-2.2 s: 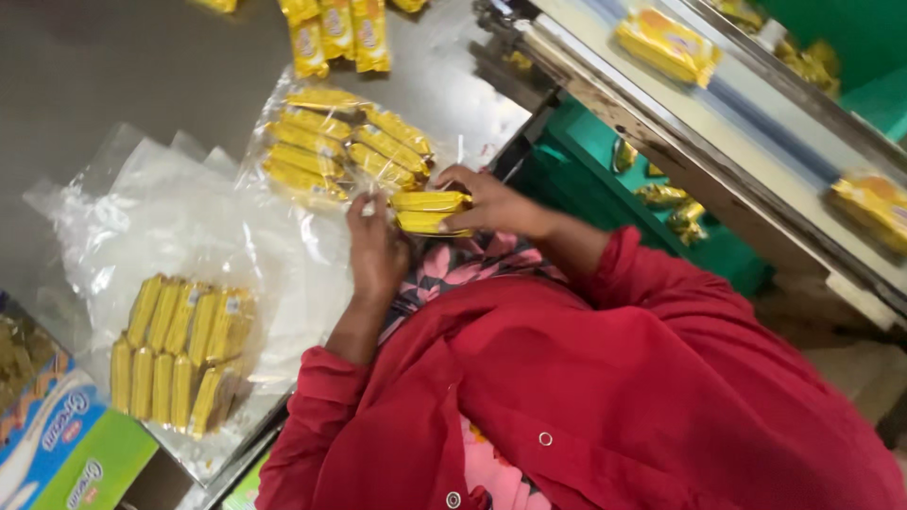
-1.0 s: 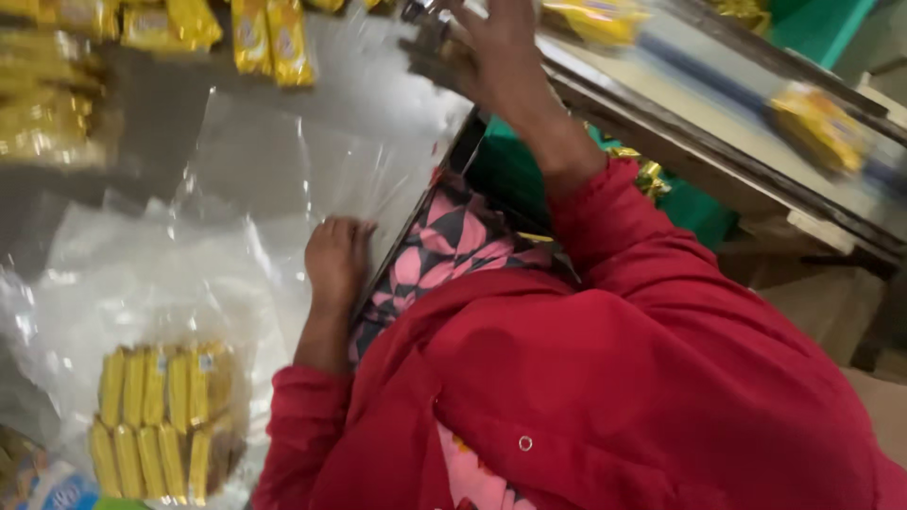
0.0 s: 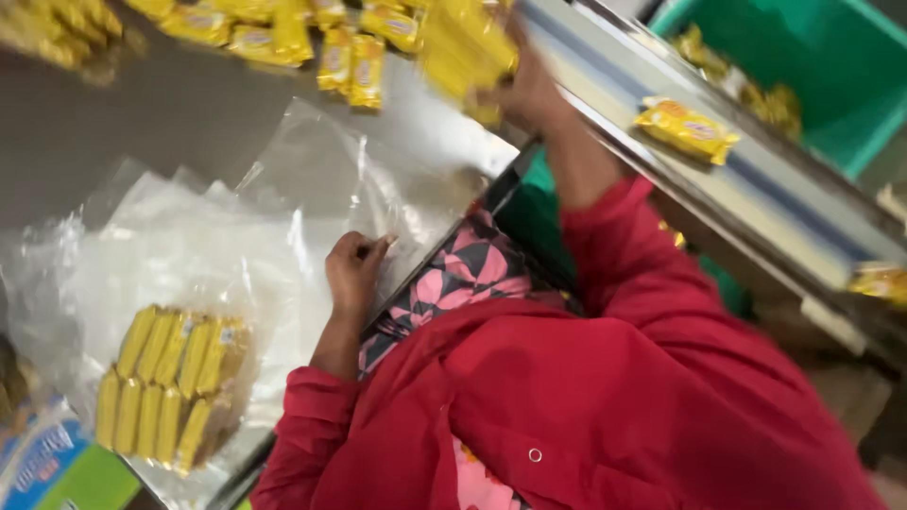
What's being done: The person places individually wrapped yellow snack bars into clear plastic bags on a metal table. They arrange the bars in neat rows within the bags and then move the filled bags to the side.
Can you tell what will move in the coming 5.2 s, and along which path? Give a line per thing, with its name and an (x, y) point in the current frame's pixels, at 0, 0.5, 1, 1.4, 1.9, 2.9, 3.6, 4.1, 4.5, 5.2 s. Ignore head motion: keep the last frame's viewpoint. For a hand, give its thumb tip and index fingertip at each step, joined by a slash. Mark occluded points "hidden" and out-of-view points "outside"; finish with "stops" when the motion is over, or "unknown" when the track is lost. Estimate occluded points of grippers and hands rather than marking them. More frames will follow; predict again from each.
clear plastic bag: (347, 187) (300, 201) (291, 196) (311, 180) (336, 184) (329, 184) (338, 186) (340, 186) (340, 191) (350, 183)
bunch of yellow snack bars: (465, 54) (363, 187) (335, 225) (345, 175) (358, 175) (324, 160) (342, 150) stops
left hand: (385, 241)/(376, 245) (331, 244)/(323, 231) (334, 242)/(319, 207) (356, 251)/(355, 223) (371, 247)/(356, 217) (394, 258)/(399, 225) (371, 258)/(375, 222) (368, 259)/(376, 226) (373, 260)/(377, 229) (409, 269)/(417, 226)
right hand: (476, 100)/(490, 34) (389, 210)/(383, 164) (370, 252)/(351, 201) (370, 203)/(390, 185) unknown

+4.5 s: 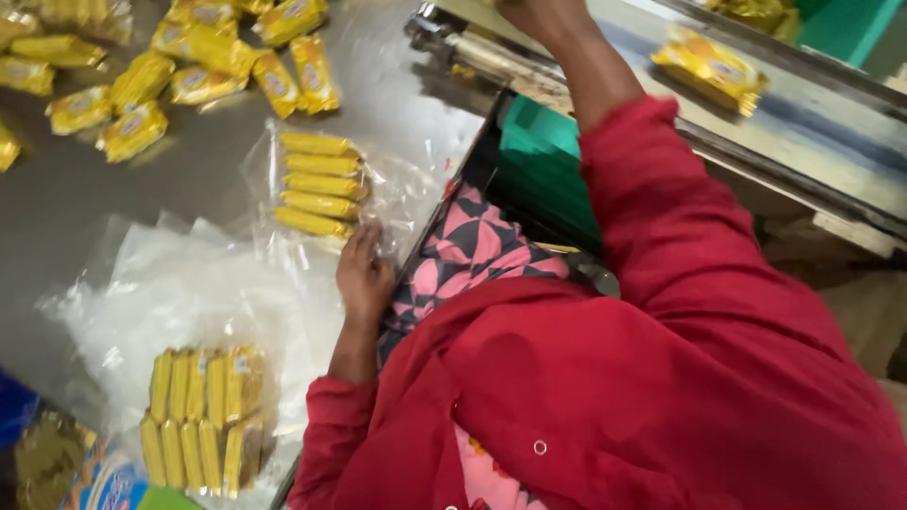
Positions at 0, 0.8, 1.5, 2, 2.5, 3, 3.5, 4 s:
clear plastic bag: (333, 191) (339, 182) (338, 177) (341, 174) (339, 176) (200, 143) (164, 149) (126, 155)
clear plastic bag: hidden hidden hidden hidden hidden (322, 237) (310, 210) (332, 210)
bunch of yellow snack bars: (322, 164) (322, 164) (322, 164) (322, 164) (293, 152) hidden hidden hidden
bunch of yellow snack bars: (315, 214) (315, 214) (315, 214) (315, 214) (287, 205) hidden hidden hidden
bunch of yellow snack bars: hidden (388, 191) (383, 178) (383, 178) (374, 159) hidden hidden hidden
bunch of yellow snack bars: hidden hidden (506, 6) (458, 161) (376, 207) hidden hidden hidden
left hand: (378, 254)/(375, 223) (412, 258)/(411, 215) (394, 251)/(375, 223) (397, 250)/(367, 219) (412, 247)/(390, 230) (399, 254)/(387, 236) (383, 258)/(376, 249) (399, 264)/(390, 264)

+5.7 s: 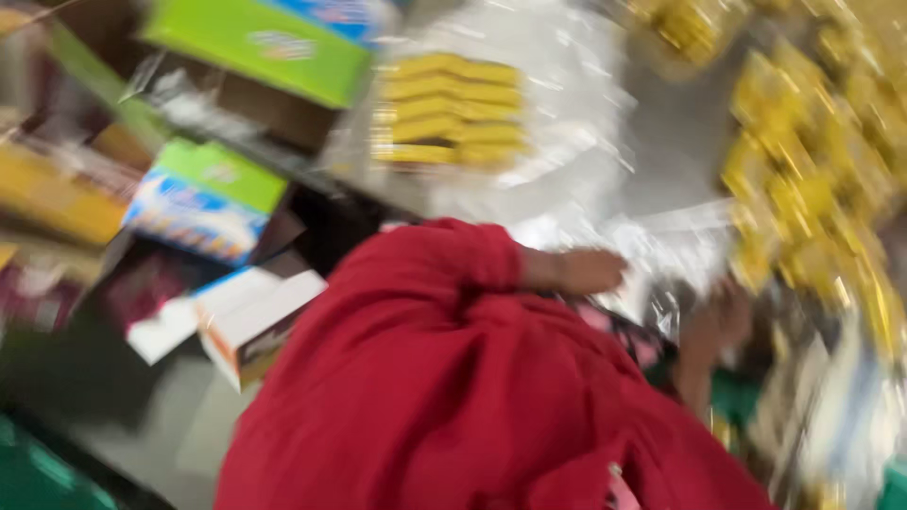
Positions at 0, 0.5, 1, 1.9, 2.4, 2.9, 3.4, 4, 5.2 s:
clear plastic bag: (666, 262) (703, 234) (687, 264) (680, 266) (672, 231) (688, 227) (716, 234) (726, 243) (725, 266)
bunch of yellow snack bars: hidden hidden outside outside (753, 263) (712, 253) (739, 244) (763, 260) (807, 283)
left hand: (607, 291)/(611, 284) (641, 264)/(632, 249) (661, 281)/(659, 273) (658, 268)/(645, 262) (644, 216)/(652, 212) (678, 255)/(712, 239) (684, 292)/(711, 288) (672, 272)/(699, 268) (663, 288)/(689, 259)
right hand: (704, 292)/(719, 283) (715, 327)/(723, 312) (889, 435)/outside (843, 345)/(897, 344) (704, 277)/(740, 267) (648, 288)/(698, 257) (660, 277)/(709, 255) (689, 282)/(728, 272) (875, 344)/(890, 348)

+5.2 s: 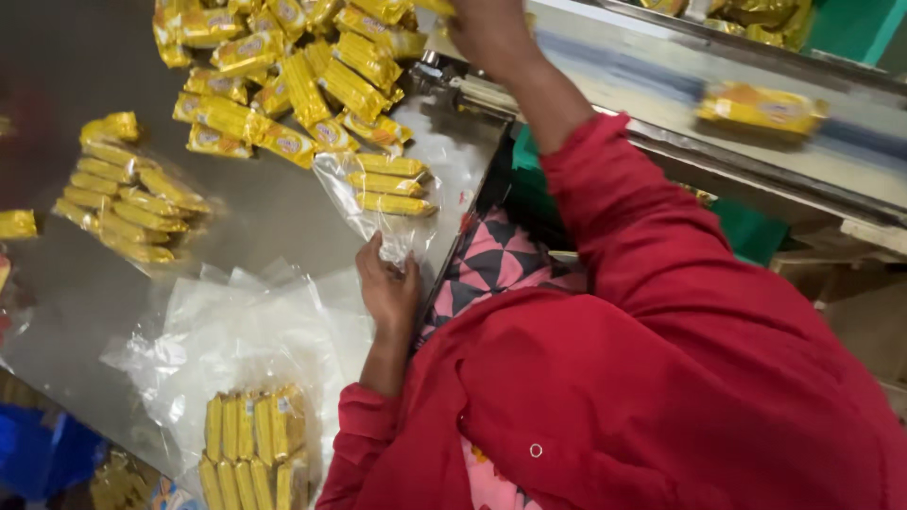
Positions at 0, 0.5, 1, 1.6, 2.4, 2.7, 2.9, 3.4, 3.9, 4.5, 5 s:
clear plastic bag: (383, 198) (370, 193) (364, 211) (349, 211) (351, 209) stops
bunch of yellow snack bars: (390, 184) (390, 184) (390, 184) (351, 196) (324, 193) stops
bunch of yellow snack bars: (437, 7) (414, 228) (371, 244) (352, 240) (328, 237) stops
bunch of yellow snack bars: hidden hidden hidden hidden hidden (501, 18) (509, 28) (528, 51) (397, 215) (397, 197) (397, 197)
left hand: (410, 257)/(378, 235) (388, 260)/(357, 227) (410, 253)/(405, 211) (442, 252)/(448, 221) (390, 254)/(379, 220) (397, 260)/(384, 228) (394, 261)/(390, 235) (390, 261)/(373, 225) (419, 273)/(404, 230) (417, 272)/(396, 231) (415, 273)/(382, 229)
right hand: (455, 35)/(458, 19) (440, 217)/(421, 193) (418, 244)/(410, 225) (410, 245)/(392, 208) (448, 243)/(410, 211) (527, 40)/(523, 7) unknown

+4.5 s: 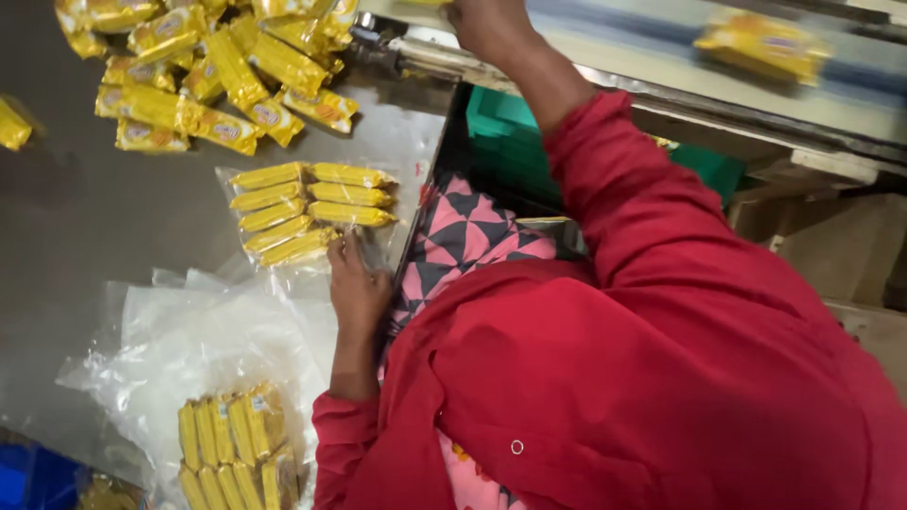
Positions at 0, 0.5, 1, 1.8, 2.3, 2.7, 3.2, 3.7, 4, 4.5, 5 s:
clear plastic bag: (312, 215) (307, 219) (269, 246) (136, 223) (53, 209) stops
clear plastic bag: hidden hidden hidden (244, 314) (251, 291) (251, 291) (271, 307) (289, 308) (265, 303) (209, 242) (245, 235)
bunch of yellow snack bars: (269, 197) (269, 197) (246, 218) hidden hidden hidden hidden hidden hidden hidden hidden
bunch of yellow snack bars: (288, 241) (288, 241) (266, 263) hidden hidden hidden hidden hidden hidden hidden hidden
bunch of yellow snack bars: (351, 194) (351, 194) (318, 196) hidden hidden hidden hidden hidden hidden hidden hidden
bunch of yellow snack bars: hidden (416, 69) (328, 246) hidden hidden hidden hidden hidden hidden hidden hidden
bunch of yellow snack bars: hidden hidden hidden hidden hidden hidden (346, 91) (304, 261) (329, 252) (288, 230) (290, 212)
left hand: (380, 272)/(354, 232) (378, 272)/(338, 231) (371, 282)/(348, 243) (281, 315)/(275, 319) (290, 293)/(290, 286) (298, 294)/(297, 292) (319, 286)/(312, 285) (281, 325)/(271, 312) (316, 318)/(281, 290) (297, 295)/(279, 274) (328, 269)/(313, 246)

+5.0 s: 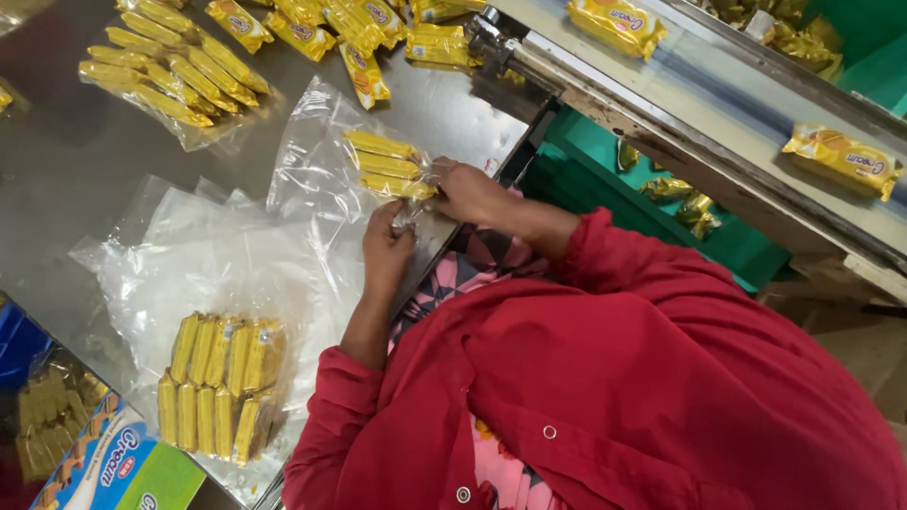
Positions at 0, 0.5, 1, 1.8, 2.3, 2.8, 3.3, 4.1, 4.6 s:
clear plastic bag: (347, 170) (358, 159) (367, 156) (353, 176) (353, 192) (370, 194) (370, 184) (374, 172) (373, 176)
bunch of yellow snack bars: (388, 164) (411, 153) (411, 153) (411, 153) (359, 159) (347, 161) stops
bunch of yellow snack bars: hidden outside (411, 40) (448, 207) (360, 207) (349, 205) stops
bunch of yellow snack bars: hidden hidden hidden hidden hidden (371, 18) outside (430, 181) (424, 180)
left hand: (409, 230)/(402, 203) (425, 224)/(399, 191) (422, 223)/(405, 208) (432, 236)/(425, 201) (432, 249)/(427, 213) (423, 258)/(420, 220) (423, 254)/(412, 211) (459, 245)/(448, 207) (440, 250)/(437, 223)
right hand: (431, 211)/(426, 188) (566, 16)/outside (420, 74)/(407, 29) (443, 210)/(446, 183) (421, 226)/(408, 208) (357, 78)/(348, 15) (389, 28)/outside (454, 204)/(456, 160) (520, 104)/(499, 75)

